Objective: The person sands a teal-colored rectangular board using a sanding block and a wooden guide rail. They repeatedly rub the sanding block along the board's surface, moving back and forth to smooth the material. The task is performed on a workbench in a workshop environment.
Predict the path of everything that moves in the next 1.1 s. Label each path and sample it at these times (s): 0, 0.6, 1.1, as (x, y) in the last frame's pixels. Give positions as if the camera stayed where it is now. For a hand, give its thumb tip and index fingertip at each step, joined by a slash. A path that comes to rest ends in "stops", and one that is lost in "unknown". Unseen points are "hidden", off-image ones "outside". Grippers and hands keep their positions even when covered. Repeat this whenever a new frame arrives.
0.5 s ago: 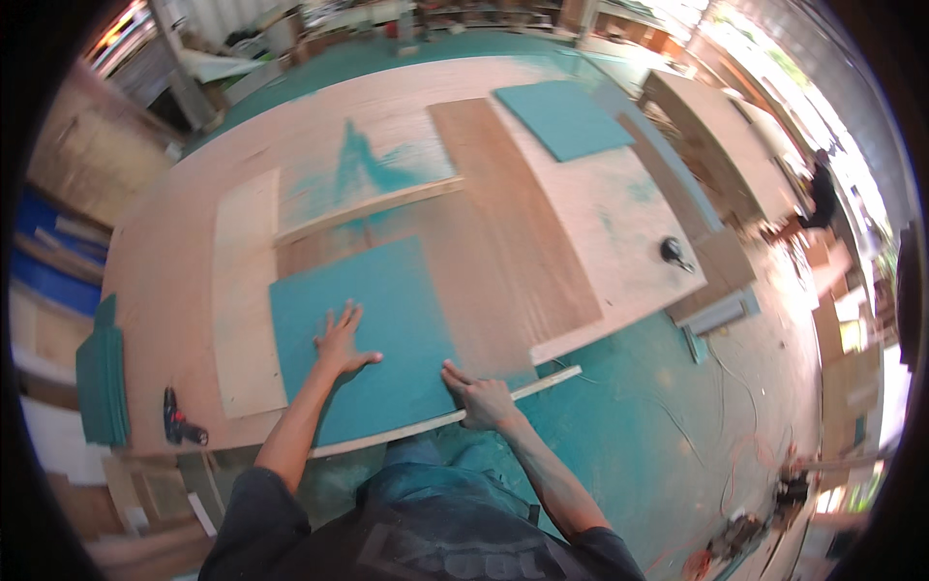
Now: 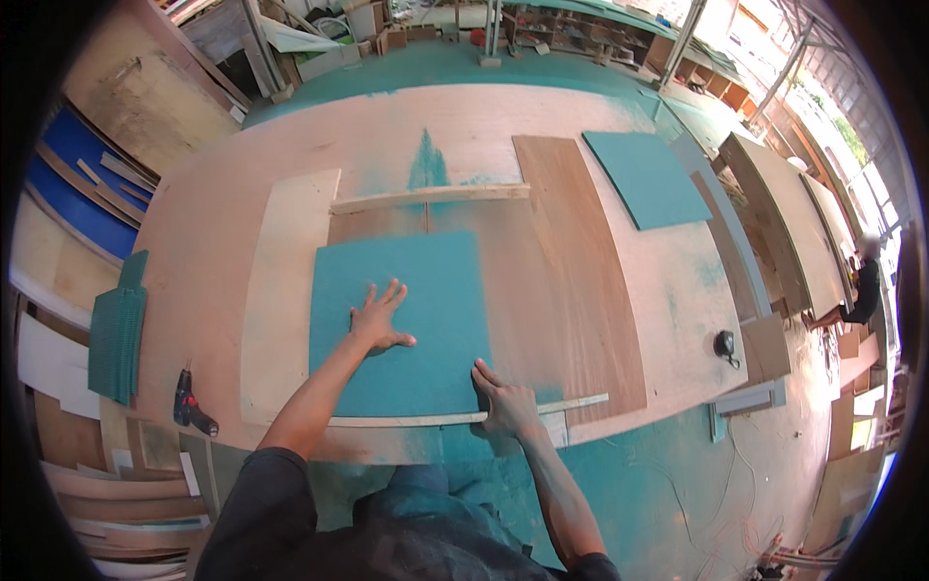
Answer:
teal rectangular board: (401, 322) (396, 281) (396, 256)
wooden table saw sled with guide rails: (440, 301) (429, 261) (426, 240)
left hand: (412, 350)/(403, 287) (411, 300)/(402, 243) (408, 272)/(401, 220)
right hand: (485, 419)/(477, 370) (482, 370)/(471, 318) (478, 339)/(467, 287)

